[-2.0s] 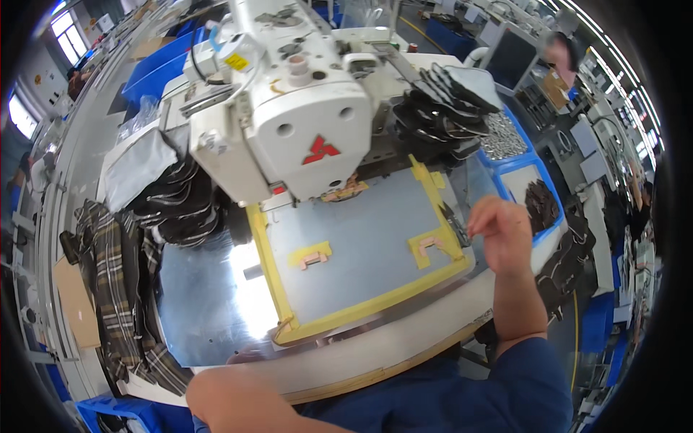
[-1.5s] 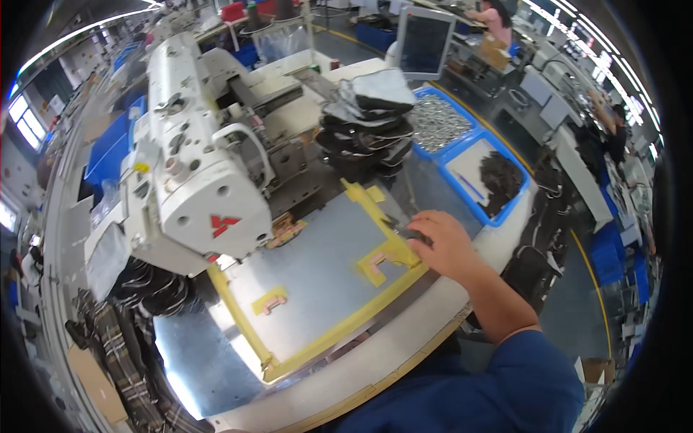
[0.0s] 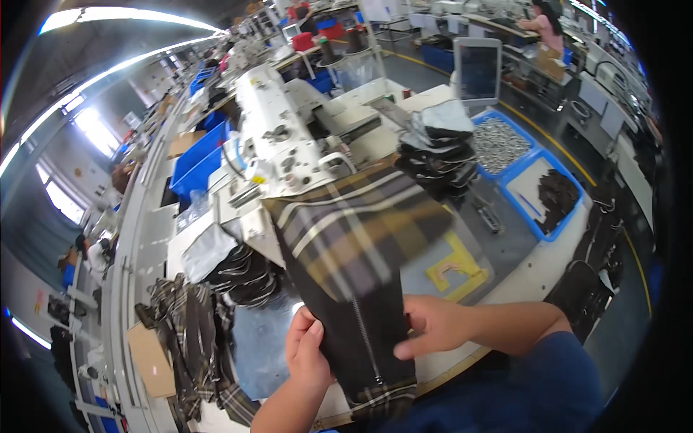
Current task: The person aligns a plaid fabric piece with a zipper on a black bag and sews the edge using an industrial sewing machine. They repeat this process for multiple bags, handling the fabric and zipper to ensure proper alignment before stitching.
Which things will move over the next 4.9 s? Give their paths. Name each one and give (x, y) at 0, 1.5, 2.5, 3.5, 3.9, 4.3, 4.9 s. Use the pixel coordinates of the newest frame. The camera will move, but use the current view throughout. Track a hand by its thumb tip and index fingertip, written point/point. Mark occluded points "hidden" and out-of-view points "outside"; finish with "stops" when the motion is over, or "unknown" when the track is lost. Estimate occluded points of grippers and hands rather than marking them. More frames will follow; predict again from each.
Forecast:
black zipper panel with plaid ends: (355, 309) (385, 330) (378, 336) (378, 351) (384, 354) (378, 347) (370, 339)
left hand: (311, 324)/(322, 316) (375, 330)/(364, 317) (370, 355)/(379, 348) (373, 366)/(377, 353) (372, 358)/(376, 364) (363, 350)/(365, 352) (352, 349)/(353, 337)
right hand: (395, 355)/(368, 317) (378, 316)/(369, 301) (371, 327)/(361, 304) (387, 326)/(384, 318) (390, 330)/(385, 325) (389, 337)/(380, 326) (395, 341)/(392, 333)

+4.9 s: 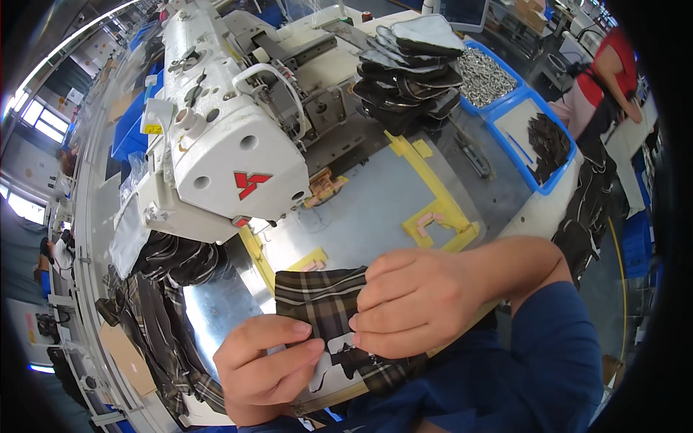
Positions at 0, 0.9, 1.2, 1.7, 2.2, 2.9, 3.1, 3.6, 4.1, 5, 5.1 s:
black zipper panel with plaid ends: (341, 341) (348, 347) (355, 343) (371, 336) (383, 281) (376, 274) (376, 274) (378, 276) (379, 281) (376, 278) (377, 275)
left hand: (319, 352)/(317, 342) (338, 349)/(334, 351) (357, 378)/(346, 349) (341, 309)/(329, 297) (371, 267)/(335, 215) (373, 279)/(339, 224) (374, 277)/(339, 222) (374, 274)/(339, 218) (374, 277)/(339, 220) (363, 263)/(335, 215) (364, 263)/(337, 214)
right hand: (376, 342)/(370, 333) (380, 350)/(366, 347) (380, 344)/(368, 339) (355, 313)/(350, 297) (342, 204)/(355, 191) (354, 245)/(344, 219) (356, 243)/(345, 217) (355, 243)/(344, 218) (353, 246)/(344, 221) (534, 137)/(537, 130) (533, 133)/(536, 125)

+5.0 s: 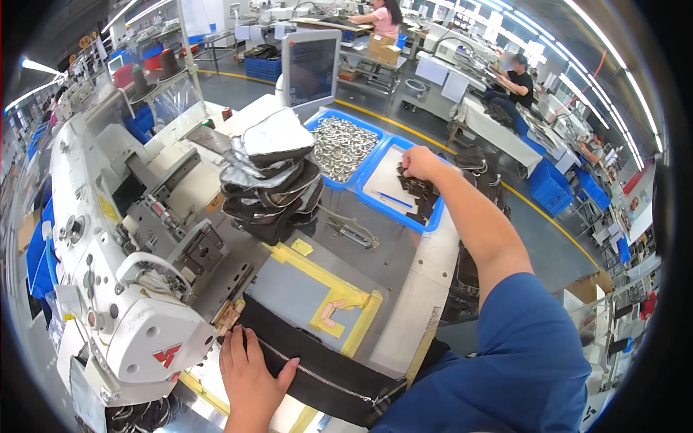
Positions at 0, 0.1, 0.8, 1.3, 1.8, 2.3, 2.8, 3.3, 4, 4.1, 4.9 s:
black zipper panel with plaid ends: (312, 371) (311, 369) (315, 370) (316, 371) (313, 372) (309, 372) (299, 382) (296, 382) (296, 381) (292, 377) (303, 366)
small dark brown tab: (403, 172) (404, 170) (254, 330) (256, 334) (254, 333) (243, 329) (237, 340) hidden hidden hidden hidden
small silver metal ring: hidden hidden hidden hidden hidden hidden hidden hidden hidden (343, 143) (263, 286)
left hand: (294, 363)/(249, 333) (295, 363)/(251, 332) (305, 362)/(271, 338) (304, 362)/(273, 341) (292, 361)/(255, 338) (293, 363)/(248, 340) (285, 372)/(237, 348) (281, 375)/(233, 347) (277, 369)/(233, 345) (281, 372)/(235, 346) (296, 371)/(265, 346)
right hand: (408, 176)/(409, 168) (406, 174)/(407, 165) (270, 327)/(258, 324) (272, 332)/(260, 327) (270, 334)/(261, 328) (267, 334)/(262, 329) (258, 348)/(253, 339) (253, 343)/(256, 337) (342, 135)/(344, 135) (348, 145)/(347, 144) (269, 286)/(265, 281)

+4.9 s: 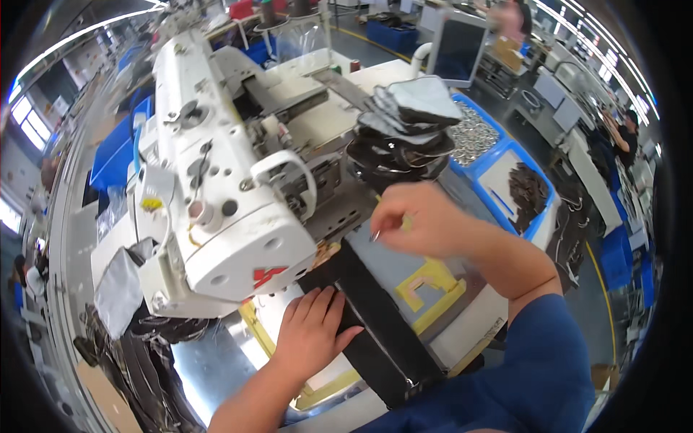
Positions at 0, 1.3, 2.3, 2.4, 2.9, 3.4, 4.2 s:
black zipper panel with plaid ends: (368, 327) (373, 329) (371, 328) (370, 328) (351, 339) stops
left hand: (358, 330)/(341, 295) (365, 330)/(337, 284) (354, 320)/(332, 279) (353, 318)/(330, 279) (334, 319)/(309, 286) stops
right hand: (382, 236)/(379, 230) (341, 274)/(341, 265) (354, 280)/(339, 265) (353, 279)/(340, 265) (331, 282)/(326, 275) (332, 283)/(326, 274) (340, 310)/(323, 274)

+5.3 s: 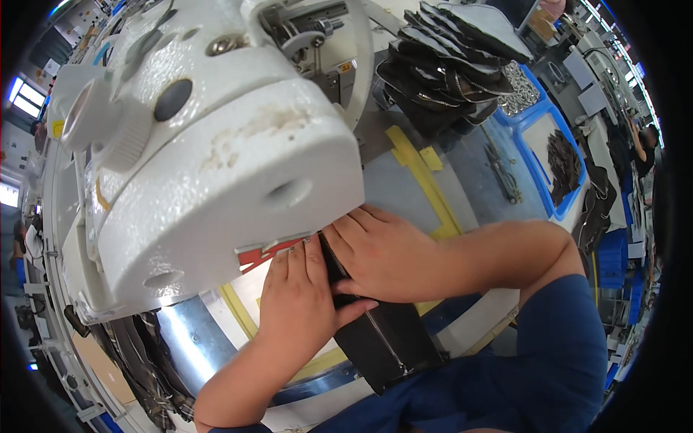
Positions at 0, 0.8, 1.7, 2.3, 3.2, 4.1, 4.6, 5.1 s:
black zipper panel with plaid ends: (374, 319) (372, 321) (404, 341) stops
gray-lined fabric pouch piece: (73, 263) (73, 263) (341, 356) (369, 307) (370, 308) stops
left hand: (368, 309)/(311, 237) (359, 300)/(308, 234) (349, 378)/(329, 384) (305, 279)/(303, 271) (318, 284)/(315, 275) stops
right hand: (341, 284)/(330, 224) (339, 285)/(330, 223) (318, 320)/(307, 276) (345, 271)/(341, 258) (344, 278)/(340, 266) stops

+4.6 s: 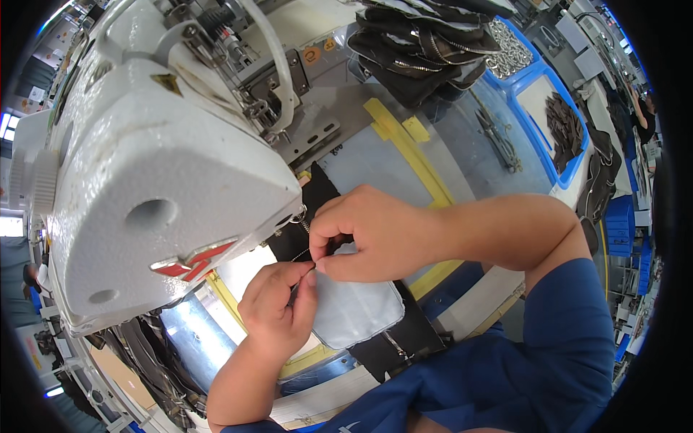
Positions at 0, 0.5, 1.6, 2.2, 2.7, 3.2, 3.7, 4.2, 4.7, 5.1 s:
gray-lined fabric pouch piece: (353, 303) (353, 303) (322, 261) (315, 261) (320, 253) (324, 245) (323, 239) (319, 244) (325, 245) (329, 245)
left hand: (309, 272)/(306, 267) (308, 273)/(305, 266) (268, 228)/(257, 214) (261, 227)/(250, 213) (268, 228)/(255, 214) (271, 225)/(261, 210) (266, 225)/(259, 211) (258, 252)/(244, 227) (352, 299)/(320, 251) (351, 296)/(323, 242)
right hand: (329, 269)/(327, 259) (329, 264)/(325, 256) (306, 199)/(315, 193) (306, 193)/(311, 186) (309, 190)/(324, 183) (312, 186)/(327, 179) (313, 187)/(330, 180) (314, 187)/(320, 183) (322, 184)/(332, 179) (316, 183)/(333, 177)

